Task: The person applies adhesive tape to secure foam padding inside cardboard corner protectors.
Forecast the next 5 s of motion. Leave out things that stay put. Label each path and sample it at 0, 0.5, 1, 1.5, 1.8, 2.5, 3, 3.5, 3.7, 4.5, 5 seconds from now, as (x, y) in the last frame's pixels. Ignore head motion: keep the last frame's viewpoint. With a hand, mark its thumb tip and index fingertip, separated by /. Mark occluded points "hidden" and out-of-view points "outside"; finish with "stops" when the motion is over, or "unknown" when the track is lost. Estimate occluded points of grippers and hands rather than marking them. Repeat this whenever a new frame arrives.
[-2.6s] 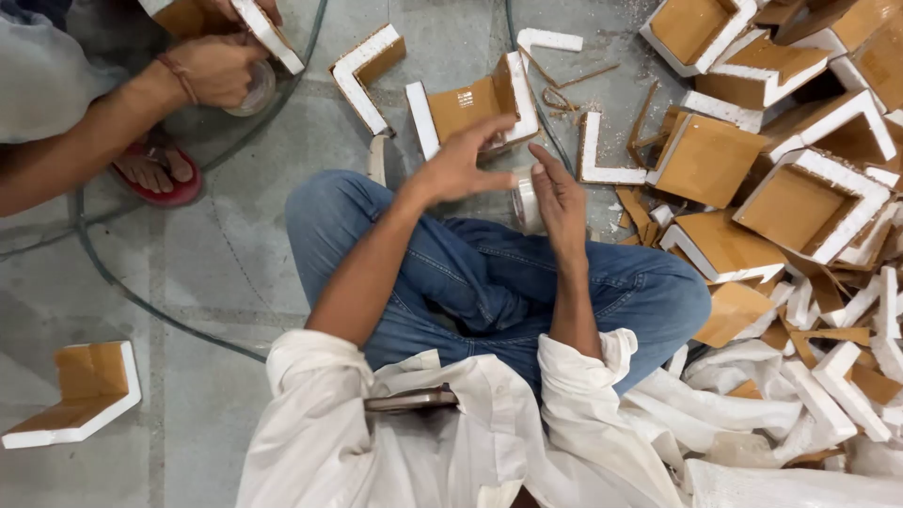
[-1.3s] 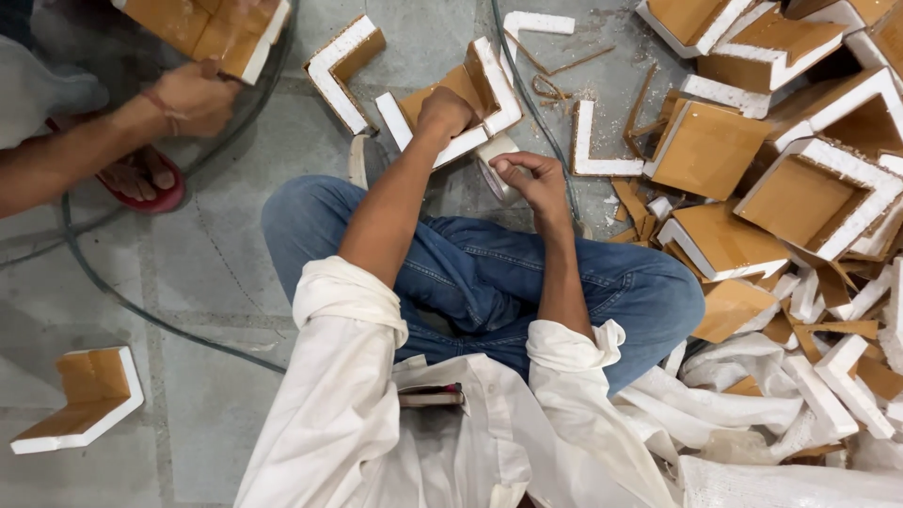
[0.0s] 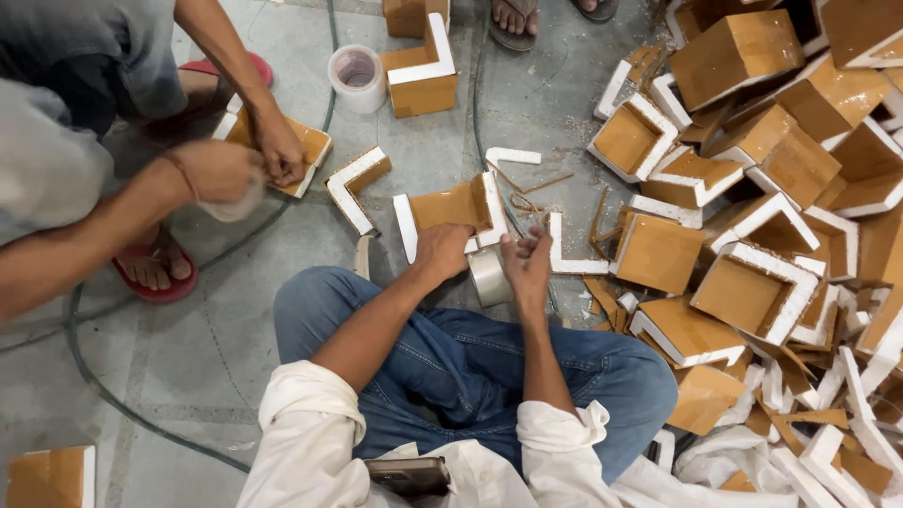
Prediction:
roll of clear tape: (490, 277) (487, 276) (489, 286) (483, 282) (480, 282) (483, 268) (489, 244) (492, 239) (500, 257) hidden hidden
U-shaped foam-lined cardboard protector: (449, 219) (446, 215) (451, 219) (452, 218) (449, 217) (450, 204) (458, 270) (456, 252) (460, 249) (462, 248) (465, 225)
left hand: (462, 252)/(470, 239) (464, 250)/(470, 239) (470, 251)/(468, 247) (461, 252)/(467, 244) (462, 254)/(466, 243) (468, 237)/(474, 224) (475, 249)/(483, 248) (462, 244)/(469, 228) (461, 241)/(468, 225) (458, 242)/(468, 213) (505, 260)/(496, 206)
right hand: (502, 239)/(526, 231) (484, 209)/(494, 195) (483, 225)/(496, 211) (484, 227)/(493, 211) (482, 225)/(498, 218) (486, 217)/(512, 202) (470, 254)/(509, 198) (498, 255)/(487, 213) (508, 274)/(498, 229) (499, 284)/(501, 231) (499, 265)/(505, 217)

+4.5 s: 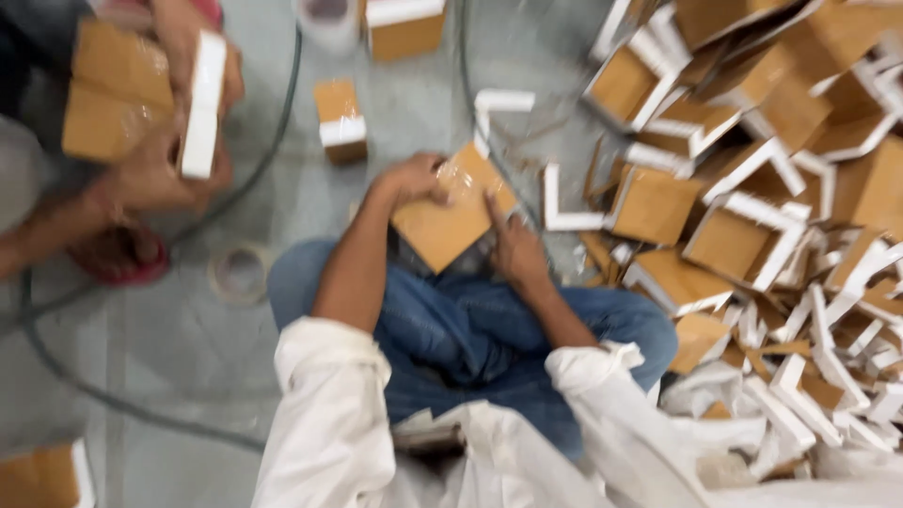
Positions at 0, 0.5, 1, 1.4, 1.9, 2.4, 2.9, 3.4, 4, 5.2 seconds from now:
roll of clear tape: hidden hidden hidden hidden hidden hidden (498, 228) (485, 226) (469, 224) (446, 207)
U-shaped foam-lined cardboard protector: (451, 209) (455, 185) (453, 188) (446, 188) (444, 183) (442, 189) (454, 218) (422, 215) (428, 195) (431, 218)
left hand: (447, 202)/(456, 169) (498, 222)/(488, 164) (432, 171)/(378, 145) (427, 203)/(387, 192) (422, 194)/(401, 200) (479, 143)/(446, 138) (461, 139)/(450, 167) (406, 176)/(396, 130) (432, 239)/(394, 162) (416, 218)/(435, 166)
right hand: (490, 244)/(492, 190) (490, 225)/(496, 176) (478, 233)/(489, 177) (474, 232)/(488, 177) (477, 228)/(486, 170) (472, 231)/(484, 175) (490, 237)/(501, 198) (431, 177)/(439, 152) (460, 234)/(485, 176) (442, 225)/(450, 168)

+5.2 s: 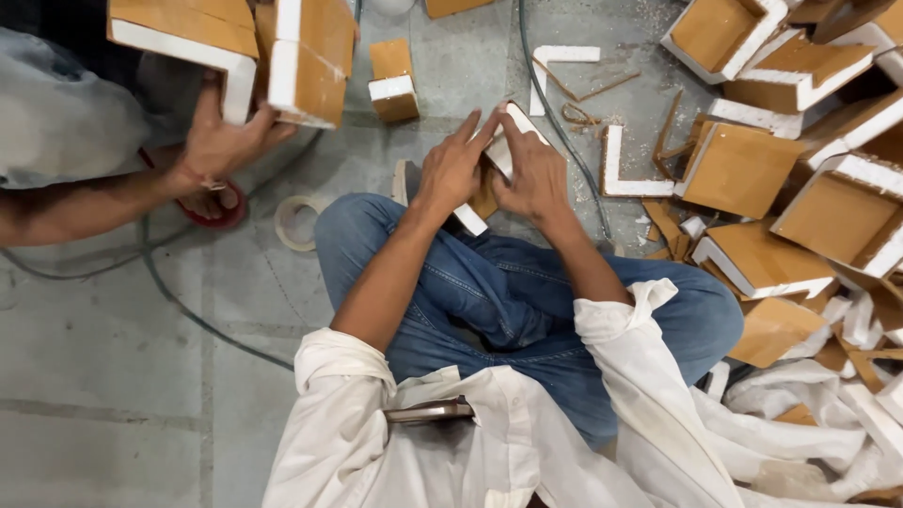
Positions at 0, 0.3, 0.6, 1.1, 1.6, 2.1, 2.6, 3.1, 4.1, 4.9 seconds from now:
roll of clear tape: (501, 152) (497, 159) (502, 164) (503, 194) (504, 219) (504, 240) (493, 226) (472, 231) (475, 225) (480, 235)
U-shaped foam-lined cardboard protector: (487, 167) (482, 168) (482, 168) (479, 165) (485, 168) (483, 175) (471, 164) (480, 139) (485, 130) (483, 146)
left hand: (472, 168)/(492, 111) (460, 171)/(491, 121) (467, 163)/(502, 126) (462, 170)/(481, 149) (494, 166)/(487, 164) (494, 177)/(515, 175) (497, 181)/(505, 177) (500, 134)/(498, 137) (493, 146)/(499, 124) (500, 155)/(503, 151)
right hand: (497, 173)/(505, 109) (486, 181)/(508, 115) (489, 179)/(517, 131) (501, 178)/(525, 159) (499, 188)/(520, 173) (498, 204)/(501, 199) (486, 190)/(475, 191) (460, 225)/(457, 214) (453, 223)/(452, 216) (452, 240)/(451, 235)

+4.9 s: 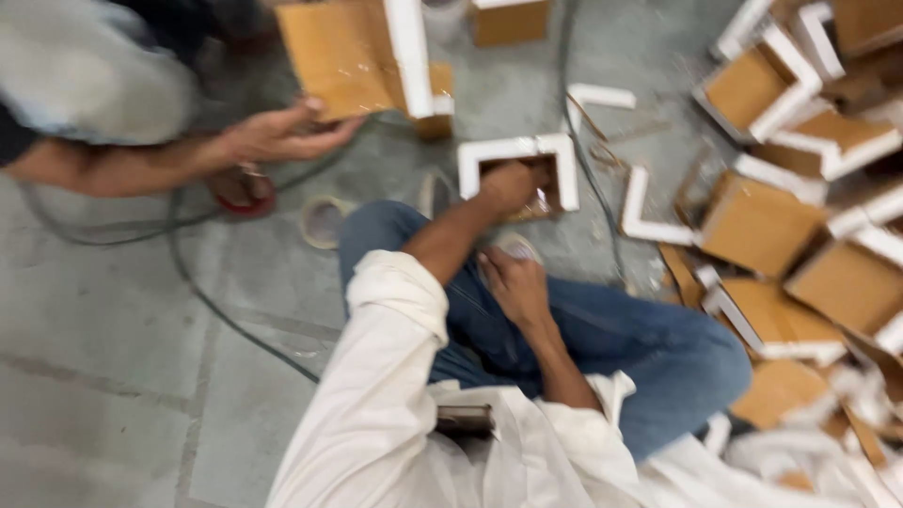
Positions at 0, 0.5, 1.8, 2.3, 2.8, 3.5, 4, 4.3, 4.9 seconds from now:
left hand: (534, 187)/(537, 184) (531, 189)/(545, 171) (533, 205)/(530, 195) (513, 146)/(497, 126) (441, 119)/(453, 114) (442, 120)/(453, 115) (466, 124)/(486, 113) (429, 122)/(446, 113) (467, 124)/(470, 112)

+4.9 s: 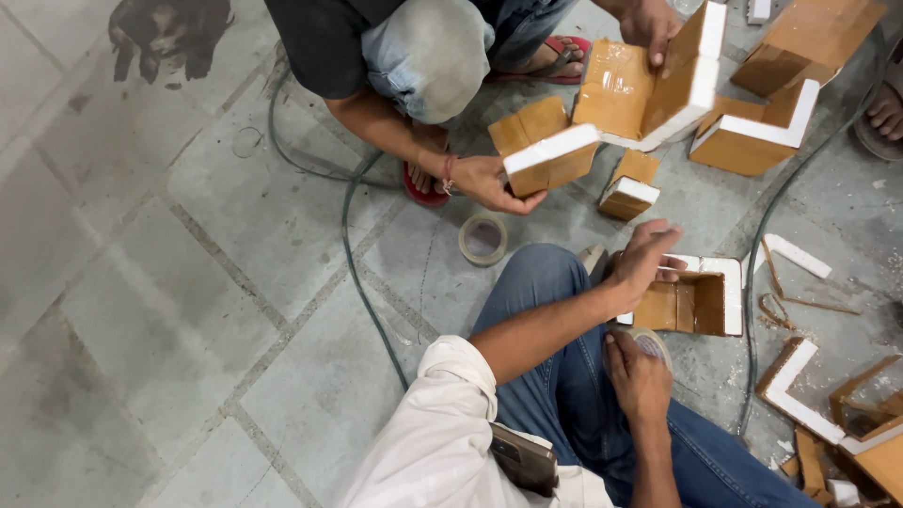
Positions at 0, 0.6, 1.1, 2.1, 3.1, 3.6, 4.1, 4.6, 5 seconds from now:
roll of clear tape: (645, 353) (636, 357) (648, 360) (655, 357) (644, 366) (697, 421) (700, 415) (671, 395) (664, 384)
U-shaped foam-lined cardboard protector: (680, 295) (672, 298) (672, 289) (696, 289) (674, 300) (667, 289) (886, 354) hidden hidden
left hand: (668, 228)/(666, 221) (697, 328)/(691, 307) (690, 322)/(698, 277) (718, 270)/(753, 251) (683, 278)/(704, 251) (605, 313)/(656, 276) (809, 340)/(860, 322) unknown
right hand: (611, 340)/(612, 333) (609, 350)/(614, 350) (614, 350)/(616, 351) (615, 342)/(616, 333) (607, 354)/(607, 347) (706, 407)/(693, 394) (677, 395)/(673, 387) (649, 380)/(641, 367) (652, 372)/(645, 362)

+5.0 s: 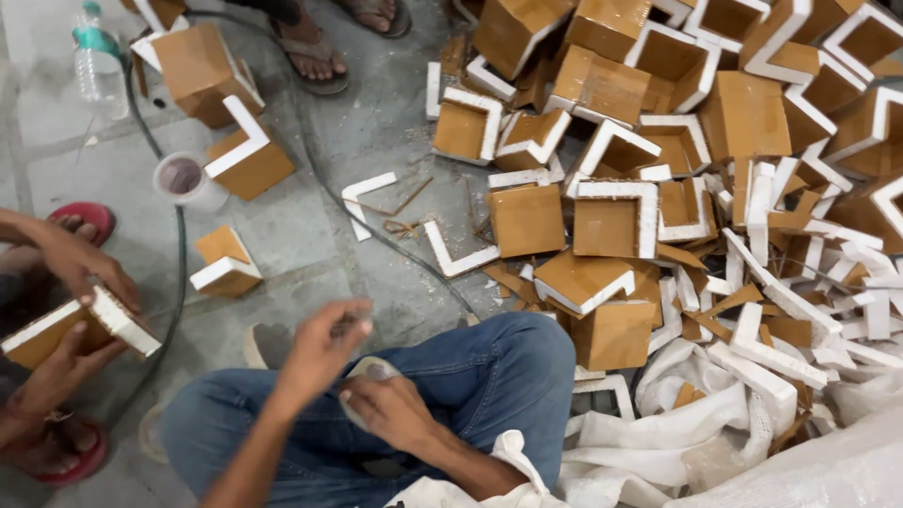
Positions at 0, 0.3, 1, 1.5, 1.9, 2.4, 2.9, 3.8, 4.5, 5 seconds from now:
roll of clear tape: (370, 387) (379, 388) (354, 434) (387, 434) (343, 429) (353, 410) (342, 428) (359, 424) (379, 409) (383, 425)
foam-edged cardboard corner protector: (614, 220) (614, 220) (614, 220) (614, 220) (614, 220) (631, 229) (384, 361) (400, 353) (391, 362) (342, 400)
left hand: (369, 328)/(369, 306) (356, 397)/(363, 385) (413, 418)/(417, 374) (440, 390)/(441, 346) (394, 380)/(395, 360) (398, 380)/(392, 348) (396, 371)/(398, 358) (404, 383)/(397, 354) (416, 381)/(407, 356) (398, 394)/(395, 375)
right hand: (350, 397)/(346, 391) (373, 388)/(365, 379) (355, 449)/(334, 438) (459, 475)/(495, 429) (638, 396)/(666, 379) (656, 248)/(671, 242) (441, 348)/(441, 315) (648, 262)/(671, 253) (589, 243)/(621, 204) (267, 230)/(230, 188)

